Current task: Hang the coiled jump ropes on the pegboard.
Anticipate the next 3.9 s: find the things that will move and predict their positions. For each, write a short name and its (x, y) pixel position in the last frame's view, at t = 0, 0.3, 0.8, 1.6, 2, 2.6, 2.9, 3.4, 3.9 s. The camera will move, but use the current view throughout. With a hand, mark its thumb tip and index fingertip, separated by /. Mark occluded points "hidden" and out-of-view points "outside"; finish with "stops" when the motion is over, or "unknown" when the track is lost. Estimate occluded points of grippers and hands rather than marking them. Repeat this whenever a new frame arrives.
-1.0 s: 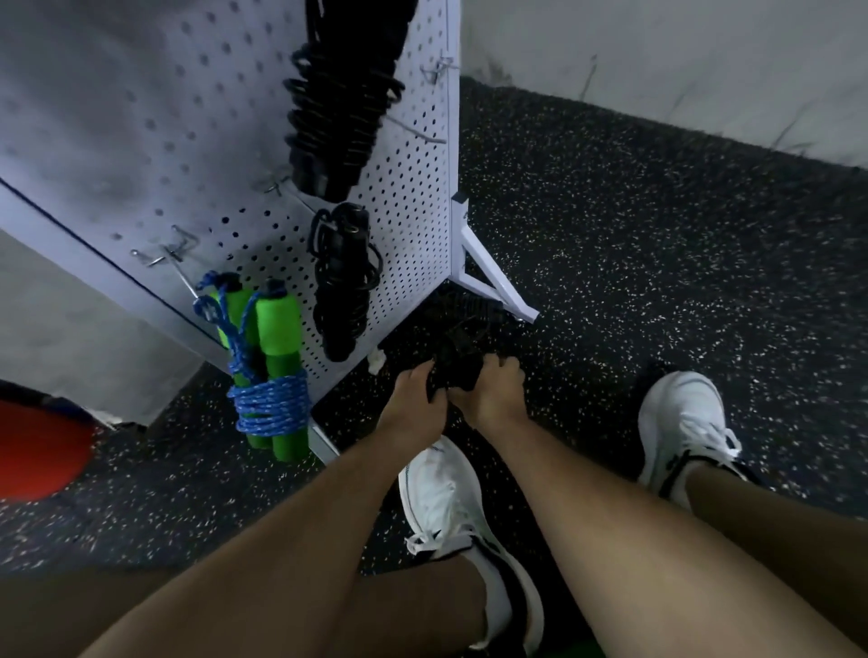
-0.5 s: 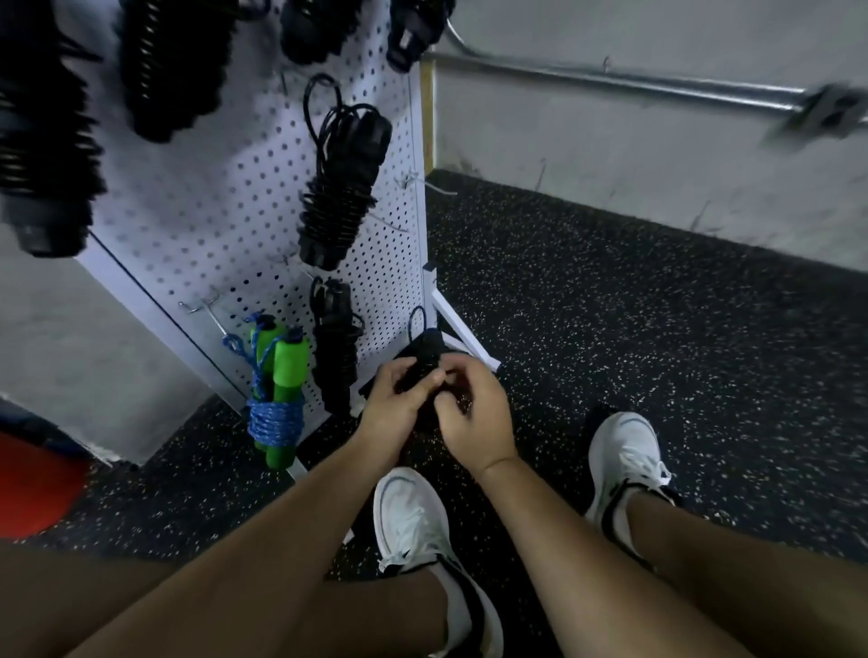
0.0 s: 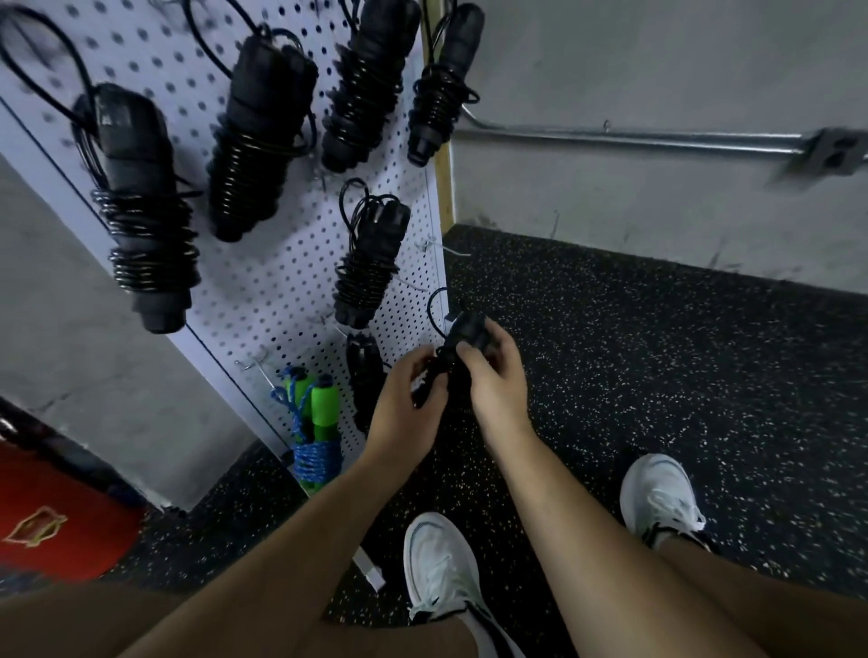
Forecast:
black coiled jump rope: (454, 353) (439, 335) (426, 354) (425, 344) stops
black coiled jump rope: hidden hidden hidden hidden (453, 427) (497, 380) (500, 344) (495, 292) (471, 298)
left hand: (443, 376)/(436, 350) (430, 356)/(426, 324) (424, 390)/(416, 349) (453, 433)/(449, 403) (448, 455)/(445, 422) (509, 402)/(490, 377) (496, 358)/(481, 328) (478, 306)/(483, 286) (466, 340)/(470, 307)
right hand: (459, 346)/(478, 320) (443, 329)/(459, 299) (431, 372)/(440, 330) (461, 431)/(459, 391) (451, 435)/(466, 415) (517, 391)/(511, 380) (519, 356)/(523, 328) (488, 306)/(515, 282) (473, 331)/(485, 286)

